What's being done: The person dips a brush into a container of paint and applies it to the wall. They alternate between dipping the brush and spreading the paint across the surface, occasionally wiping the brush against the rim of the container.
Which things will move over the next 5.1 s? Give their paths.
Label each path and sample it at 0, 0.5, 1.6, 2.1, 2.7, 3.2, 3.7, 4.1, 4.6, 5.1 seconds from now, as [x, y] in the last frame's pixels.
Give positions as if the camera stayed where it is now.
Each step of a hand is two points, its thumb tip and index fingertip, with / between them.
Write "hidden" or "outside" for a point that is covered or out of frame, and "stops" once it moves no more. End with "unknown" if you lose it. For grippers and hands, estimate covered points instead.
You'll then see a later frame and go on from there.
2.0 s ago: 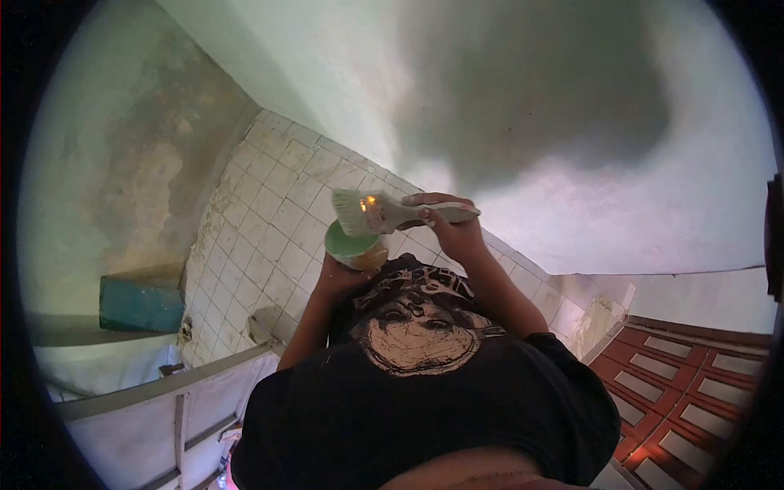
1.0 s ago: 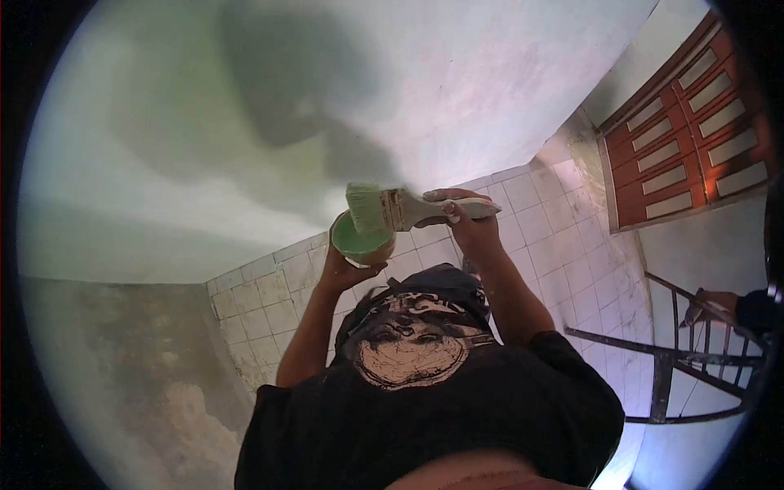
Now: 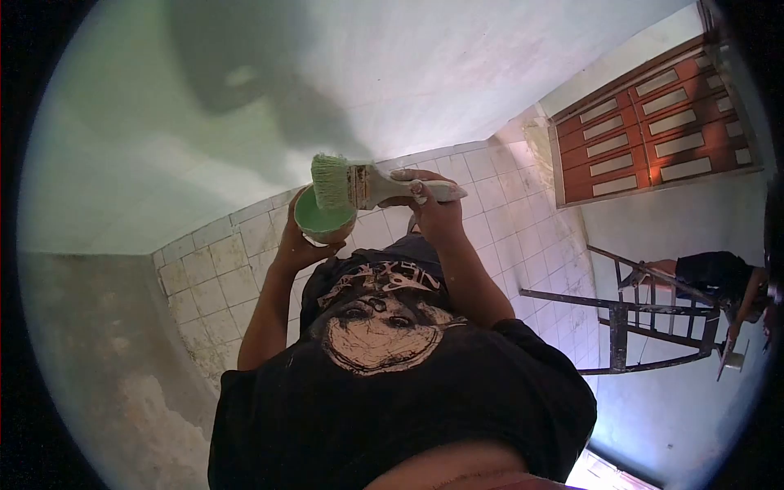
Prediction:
wide paintbrush: [376, 186] [354, 194] [441, 149] [474, 67] [447, 96] [466, 58] [445, 87] [443, 86] [471, 55] [440, 103]
plastic container of green paint: [325, 217] [314, 227] [384, 172] [392, 144] [395, 124] [384, 136] [387, 133] [386, 149] [388, 143] [391, 142]
left hand: [341, 247]/[310, 189] [329, 255]/[294, 201] [390, 206]/[374, 152] [400, 174]/[393, 132] [405, 151]/[404, 115] [389, 168]/[383, 109] [390, 164]/[385, 106] [384, 158]/[383, 124] [387, 140]/[387, 120] [384, 118]/[394, 124]
right hand: [412, 181]/[399, 175] [389, 190]/[380, 181] [473, 164]/[456, 154] [485, 84]/[477, 78] [457, 98]/[456, 97] [477, 73]/[475, 70] [451, 92]/[450, 90] [451, 97]/[451, 96] [480, 68]/[478, 67] [447, 108]/[445, 107]

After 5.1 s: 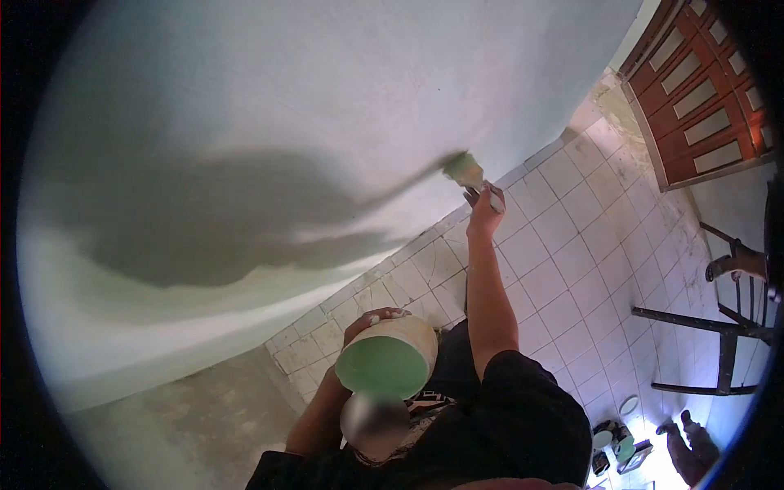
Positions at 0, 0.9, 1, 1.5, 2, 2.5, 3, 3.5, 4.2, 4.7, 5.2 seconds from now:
wide paintbrush: [473, 178] [481, 105] [498, 94] [467, 152] [465, 170] [473, 127] [458, 115] [475, 181] [476, 168] [502, 85] [469, 73]
plastic container of green paint: [387, 359] [411, 355] [414, 355] [430, 352] [401, 363] [391, 375] [382, 393] [381, 390] [384, 366] [423, 363] [411, 379]
right hand: [485, 182]/[483, 179] [512, 132]/[508, 125] [523, 128]/[519, 121] [484, 163]/[484, 158] [479, 179]/[480, 177] [486, 157]/[488, 154] [482, 130]/[481, 121] [489, 182]/[488, 181] [492, 175]/[491, 173] [530, 116]/[531, 115] [507, 91]/[504, 85]

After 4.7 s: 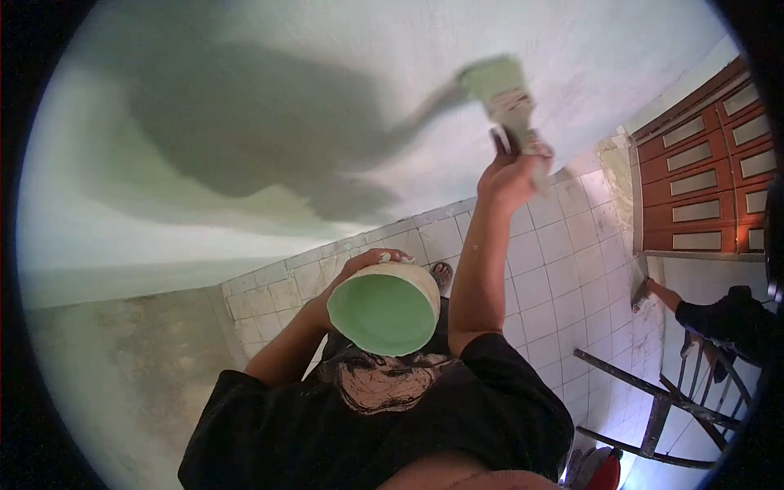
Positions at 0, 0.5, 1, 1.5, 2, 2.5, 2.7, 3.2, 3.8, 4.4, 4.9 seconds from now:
wide paintbrush: [512, 113] [490, 97] [461, 182] [472, 122] [436, 154] [429, 188] [427, 170] [451, 173] [477, 136] [502, 127] [464, 154]
plastic container of green paint: [385, 309] [373, 316] [322, 333] [311, 351] [330, 336] [313, 349] [320, 352] [303, 356] [311, 337] [333, 326] [343, 321]
left hand: [368, 325]/[386, 252] [365, 357]/[364, 269] [332, 369]/[318, 309] [323, 380]/[302, 316] [315, 315]/[330, 294] [323, 375]/[307, 312] [317, 378]/[314, 310] [317, 387]/[288, 317] [297, 309]/[307, 290] [325, 297]/[344, 287] [334, 285]/[349, 265]
right hand: [525, 143]/[527, 142] [512, 119]/[512, 114] [470, 185]/[473, 183] [483, 157]/[483, 152] [446, 166]/[450, 165] [436, 195]/[440, 194] [439, 178]/[443, 175] [462, 179]/[470, 176] [490, 156]/[499, 154] [505, 156]/[506, 157] [477, 165]/[478, 161]

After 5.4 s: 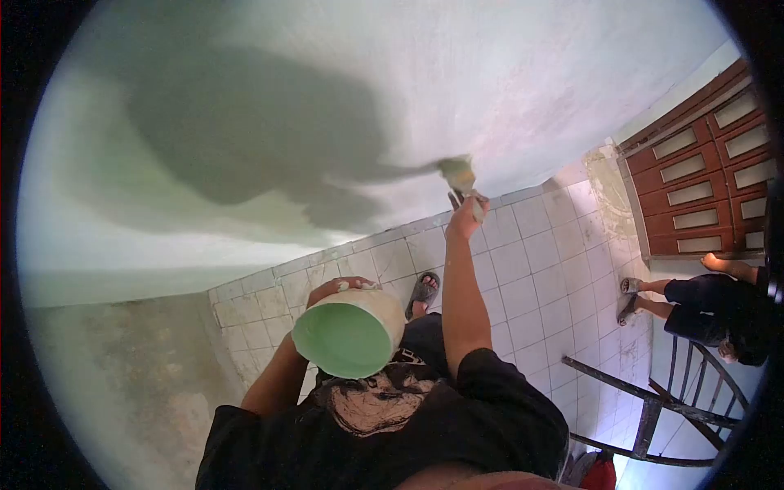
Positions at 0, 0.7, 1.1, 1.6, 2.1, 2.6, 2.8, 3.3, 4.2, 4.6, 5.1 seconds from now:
wide paintbrush: [463, 183] [449, 168] [444, 127] [443, 243] [466, 331] [439, 395] [407, 466] outside outside outside outside
plastic container of green paint: [348, 333] [348, 331] [327, 358] [313, 426] [334, 441] [355, 440] [363, 446] [368, 450] [366, 445] [366, 447] [367, 452]
left hand: [341, 294]/[356, 286] [333, 293]/[350, 286] [335, 369]/[314, 319] [338, 448]/[293, 404] [357, 462]/[316, 422] [377, 455]/[322, 429] [383, 458]/[330, 437] [386, 462]/[338, 441] [384, 459]/[335, 435] [385, 462]/[336, 436] [387, 465]/[338, 442]
right hand: [471, 190]/[476, 192] [454, 184]/[460, 184] [459, 139]/[461, 137] [449, 238]/[454, 237] [482, 336]/[482, 329] [492, 423]/[484, 400] outside/[437, 478] outside outside outside outside

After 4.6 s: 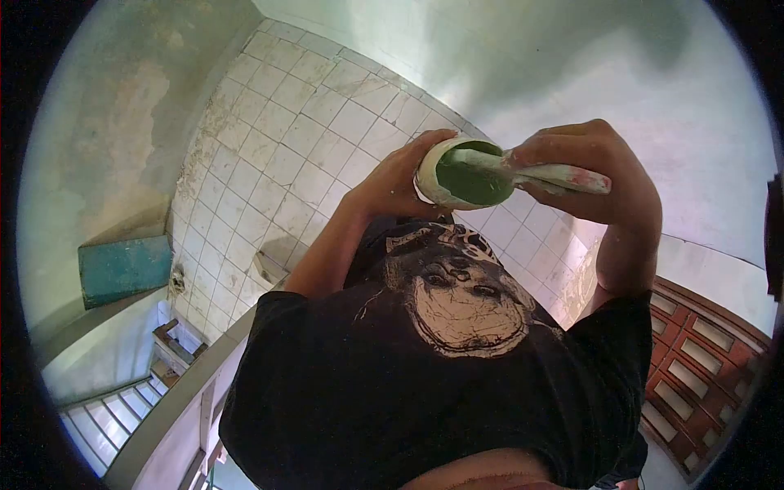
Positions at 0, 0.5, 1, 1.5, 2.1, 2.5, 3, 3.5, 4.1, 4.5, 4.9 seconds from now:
wide paintbrush: [514, 168] [498, 193] [542, 201] [583, 220] [561, 226] [564, 211] [617, 193] [650, 182] [651, 175] [653, 154] [648, 135]
plastic container of green paint: [466, 173] [457, 180] [468, 180] [502, 185] [492, 190] [492, 176] [562, 161] [609, 153] [613, 139] [611, 126] [606, 130]
left hand: [447, 212]/[452, 136] [439, 220]/[447, 142] [451, 218]/[457, 136] [474, 227]/[507, 142] [469, 221]/[506, 152] [466, 207]/[507, 135] [535, 187]/[571, 125] [598, 178]/[613, 126] [600, 159]/[619, 119] [590, 134]/[621, 110] [584, 133]/[617, 118]
right hand: [533, 193]/[518, 163] [527, 221]/[512, 196] [574, 242]/[576, 217] [599, 265]/[615, 245] [578, 263]/[584, 252] [582, 250]/[584, 235] [631, 227]/[632, 216] [661, 207]/[660, 198] [657, 203]/[660, 199] [655, 184]/[666, 173] [650, 163]/[652, 146]

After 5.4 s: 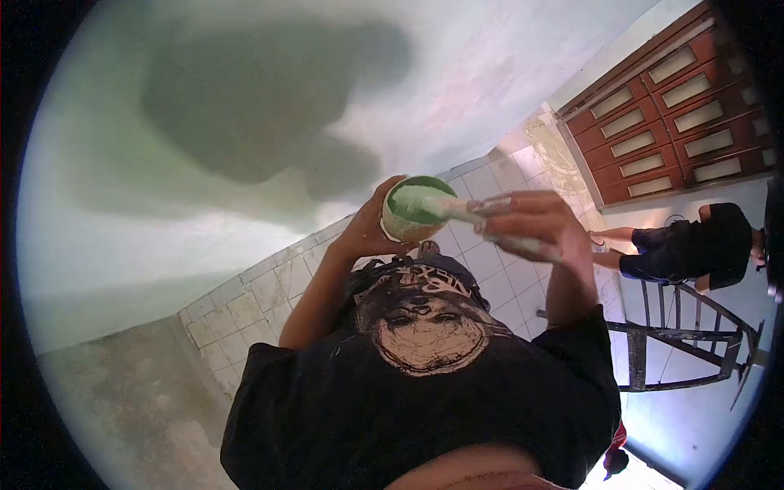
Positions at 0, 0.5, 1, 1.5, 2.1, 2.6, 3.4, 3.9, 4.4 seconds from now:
wide paintbrush: [463, 212] [498, 129] [479, 99] [452, 125] [474, 90] [447, 122] [469, 104] [438, 151] [450, 108]
plastic container of green paint: [418, 209] [416, 180] [395, 184] [380, 214] [351, 238] [352, 234] [348, 244] [375, 231] [378, 229]
left hand: [416, 248]/[406, 177] [425, 221]/[407, 161] [408, 229]/[404, 152] [385, 259]/[378, 176] [349, 195]/[367, 201] [341, 264]/[350, 194] [345, 202]/[363, 205] [365, 200]/[380, 192] [367, 179]/[390, 189]
right hand: [497, 238]/[486, 226] [522, 146]/[516, 139] [493, 120]/[490, 117] [461, 138]/[464, 137] [487, 109]/[489, 108] [457, 128]/[459, 126] [478, 120]/[482, 119] [445, 153]/[447, 153] [461, 122]/[465, 122]

